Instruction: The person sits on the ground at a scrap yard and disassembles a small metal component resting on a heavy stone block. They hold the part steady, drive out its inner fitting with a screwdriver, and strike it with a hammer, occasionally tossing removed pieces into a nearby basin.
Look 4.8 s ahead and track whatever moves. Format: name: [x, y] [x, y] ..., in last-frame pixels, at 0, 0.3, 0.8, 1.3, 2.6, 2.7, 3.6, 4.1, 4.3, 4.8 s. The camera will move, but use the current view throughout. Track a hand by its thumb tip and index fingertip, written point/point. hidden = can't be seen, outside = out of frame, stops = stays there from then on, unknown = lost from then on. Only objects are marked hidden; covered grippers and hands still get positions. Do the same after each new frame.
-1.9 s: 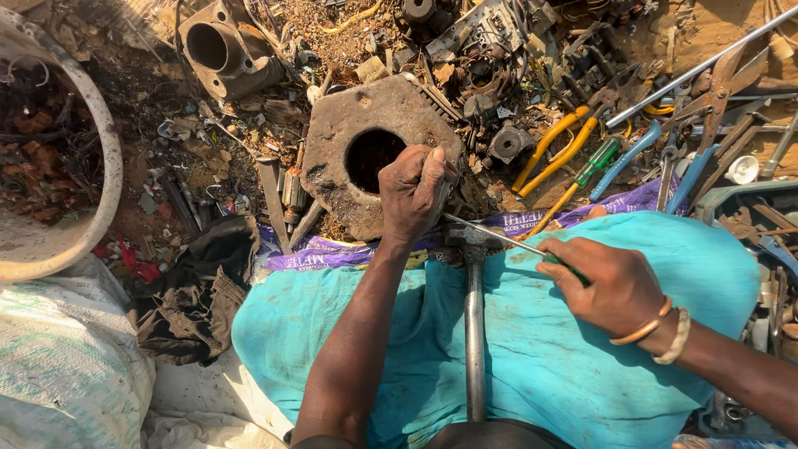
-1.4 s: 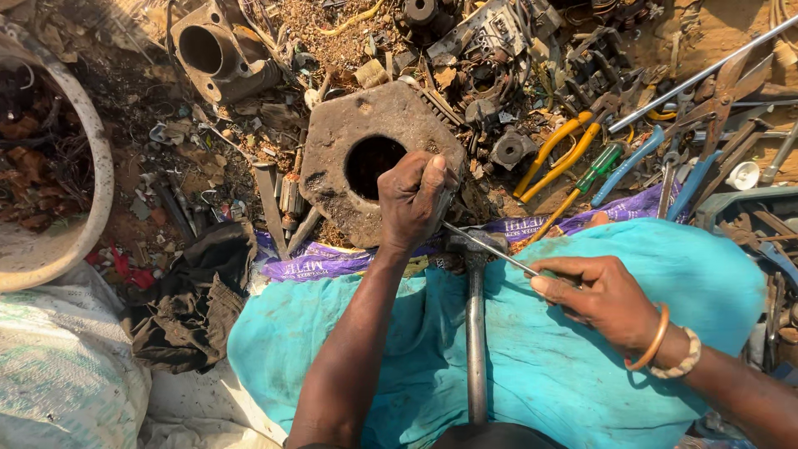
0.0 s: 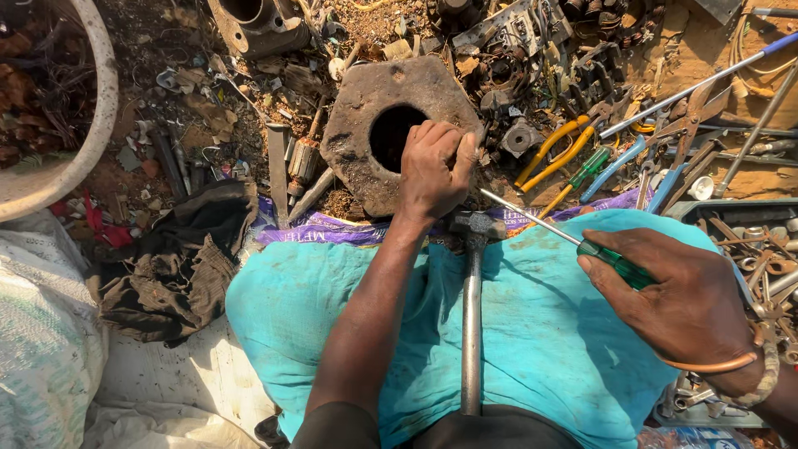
green-handled steel screwdriver: [564, 236] [555, 231] [555, 236] [557, 239] [517, 255] [518, 241] [603, 158] [608, 137] stops
steel-handled hammer: [471, 302] [471, 302] [471, 302] [471, 302] [471, 302] [471, 302] [471, 302] [474, 291] [493, 286] [480, 254]
small cast metal component: hidden [464, 150] [469, 164] [470, 163] [469, 167] [465, 165] [444, 159] [391, 186] [401, 182] [409, 177]
left hand: [473, 139]/[465, 145] [453, 129]/[451, 139] [465, 132]/[456, 146] [462, 132]/[456, 142] [460, 147]/[458, 160] [461, 144]/[459, 161] [459, 170]/[443, 152] [402, 205]/[376, 161] [411, 202]/[386, 157] [416, 195]/[389, 152]
right hand: [584, 268]/[589, 234] [577, 261]/[583, 232] [575, 268]/[582, 240] [576, 269]/[585, 241] [533, 303]/[533, 265] [520, 303]/[523, 265] [610, 200]/[622, 182] [459, 342]/[484, 293] [485, 270]/[469, 267] [472, 295]/[499, 250]

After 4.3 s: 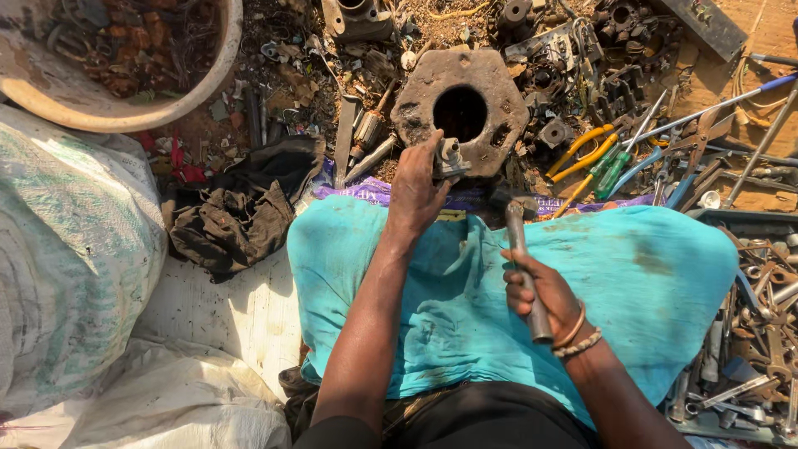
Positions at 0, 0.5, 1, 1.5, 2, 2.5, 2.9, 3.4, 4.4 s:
green-handled steel screwdriver: [633, 141] [633, 141] [633, 141] [633, 141] [633, 141] [633, 141] [633, 141] [635, 147] [663, 123]
steel-handled hammer: [522, 259] [518, 216] [504, 212] [506, 210] [510, 216] [528, 262] [524, 274] stops
small cast metal component: [449, 160] [456, 157] [449, 156] [442, 155] [444, 161] [442, 163] [437, 161] [404, 148] [399, 139]
left hand: [454, 180]/[440, 135] [458, 176]/[444, 132] [451, 176]/[436, 131] [452, 183]/[436, 136] [449, 179]/[434, 136] [452, 178]/[432, 136] [457, 170]/[428, 140] [420, 134]/[396, 138] [414, 120]/[402, 128]
right hand: [515, 247]/[497, 250] [504, 262]/[533, 222] [493, 260]/[518, 225] [501, 261]/[522, 221] [505, 268]/[526, 229] [521, 286]/[525, 259] [558, 231]/[564, 226] [596, 172]/[626, 164] [638, 154]/[641, 131]

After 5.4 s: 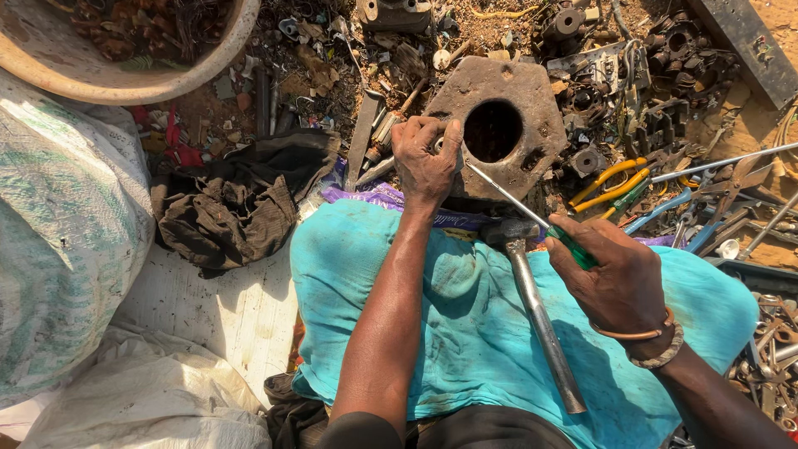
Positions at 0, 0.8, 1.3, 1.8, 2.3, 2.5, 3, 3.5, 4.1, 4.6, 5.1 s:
green-handled steel screwdriver: [536, 218] [534, 214] [546, 194] [548, 202] [538, 227] [527, 233] [518, 226] [522, 228] [692, 181] [657, 201] [657, 201]
steel-handled hammer: [534, 306] [534, 306] [534, 306] [534, 306] [534, 306] [534, 306] [534, 306] [534, 306] [534, 306] [523, 302] [611, 269]
small cast metal component: [440, 145] [439, 143] [450, 150] [464, 159] [453, 163] [453, 164] [451, 167] [452, 168] [441, 167] [476, 171] [464, 169]
left hand: [462, 123]/[454, 132] [461, 123]/[452, 133] [471, 127]/[460, 140] [478, 145]/[470, 151] [461, 155]/[457, 162] [454, 156]/[452, 168] [452, 155]/[448, 169] [451, 166]/[447, 175] [452, 192]/[447, 149] [475, 200]/[485, 154] [461, 196]/[456, 150]
right hand: [549, 247]/[555, 217] [553, 243]/[557, 213] [561, 222]/[564, 194] [556, 212]/[561, 212] [555, 234]/[539, 238] [543, 246]/[525, 249] [541, 266]/[533, 234] [535, 259]/[530, 231] [670, 211]/[696, 190] [521, 302]/[508, 288] [562, 297]/[598, 257]

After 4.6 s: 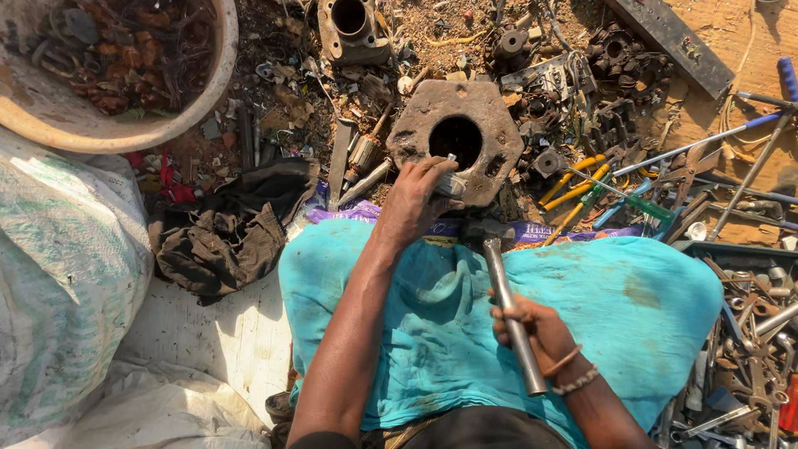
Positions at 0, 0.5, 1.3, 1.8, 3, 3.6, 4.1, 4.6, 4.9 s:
green-handled steel screwdriver: [621, 195] [621, 195] [621, 195] [621, 195] [608, 197] [507, 222] [499, 225] [495, 224] [497, 219]
steel-handled hammer: [505, 299] [560, 253] [494, 226] [509, 236] [484, 302] stops
small cast metal component: [448, 181] [436, 180] [431, 176] [429, 178] [422, 173] [422, 175] [423, 175] [421, 175] [417, 165]
left hand: [451, 208]/[453, 164] [437, 206]/[426, 163] [434, 199]/[416, 160] [432, 201]/[416, 161] [434, 187]/[415, 144] [439, 191]/[423, 152] [437, 191]/[424, 155] [438, 192]/[425, 156] [436, 175]/[416, 140]
right hand: [506, 301]/[495, 289] [532, 287]/[561, 246] [488, 258]/[507, 218] [505, 267]/[528, 226] [614, 228]/[624, 206] [528, 250]/[530, 227] [514, 252]/[516, 229] [514, 252]/[514, 228] [514, 248]/[515, 220]

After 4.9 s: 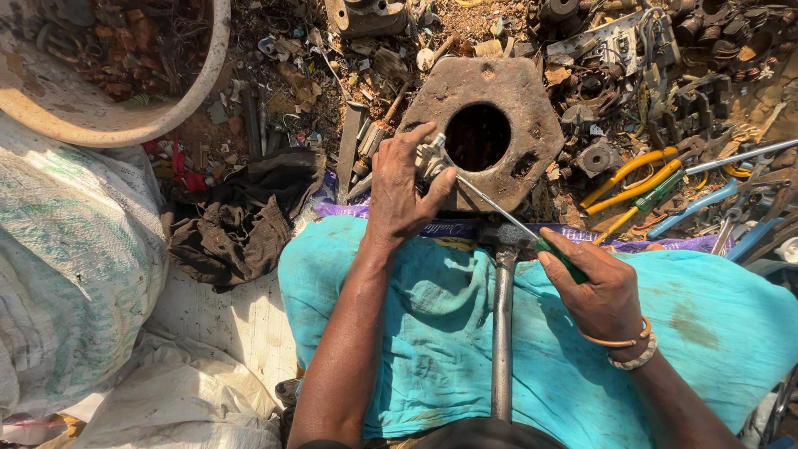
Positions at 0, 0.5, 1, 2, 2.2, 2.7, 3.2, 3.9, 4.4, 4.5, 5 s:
green-handled steel screwdriver: [524, 228] [520, 226] [526, 227] [535, 211] [523, 201] [526, 202] [523, 192] [528, 190] [526, 182] stops
small cast metal component: [433, 160] [440, 171] [447, 168] [440, 166] [439, 163] [435, 157] [437, 156] [453, 157] [446, 143] stops
left hand: [455, 172]/[433, 129] [436, 149]/[437, 155] [451, 150]/[447, 157] [442, 134]/[442, 140] [444, 130]/[439, 138] [441, 109]/[438, 124] [448, 104]/[443, 110] [466, 161]/[452, 146] [446, 162]/[454, 134] [447, 162]/[454, 138] [444, 161]/[449, 141]
right hand: [542, 261]/[548, 228] [549, 237]/[527, 232] [549, 235]/[532, 235] [556, 225]/[553, 204] [547, 224]/[543, 200] [560, 220]/[568, 209] [556, 212]/[571, 198] [557, 212]/[580, 187] [555, 207]/[578, 178] [557, 196]/[571, 182] [558, 200]/[568, 181]

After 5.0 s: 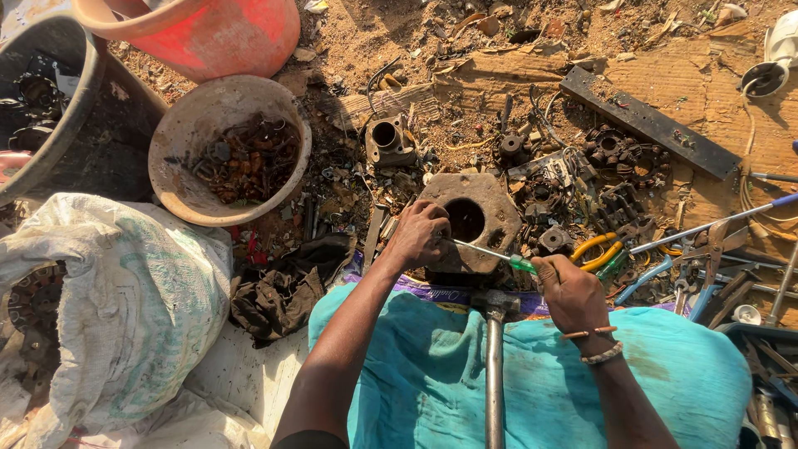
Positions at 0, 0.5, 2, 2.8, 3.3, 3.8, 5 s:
green-handled steel screwdriver: [503, 257] [547, 232] [566, 251] [555, 267] [559, 263] [565, 260] [565, 277]
small cast metal component: [446, 237] [424, 237] [523, 283] [506, 283] [504, 286] [515, 278] [508, 291]
small grey rectangular cover: hidden hidden hidden hidden [469, 277] [471, 323] hidden
left hand: [445, 248]/[448, 233] [439, 237]/[437, 229] [252, 290]/[247, 293] [507, 300]/[496, 274] [447, 277]/[463, 263] [461, 317]/[471, 305] [498, 312]/[493, 288]
right hand: [527, 268]/[535, 256] [571, 270]/[567, 251] [533, 260]/[515, 265] [525, 282]/[506, 271] [525, 280]/[502, 262] [532, 269]/[511, 255] [519, 313]/[498, 276]

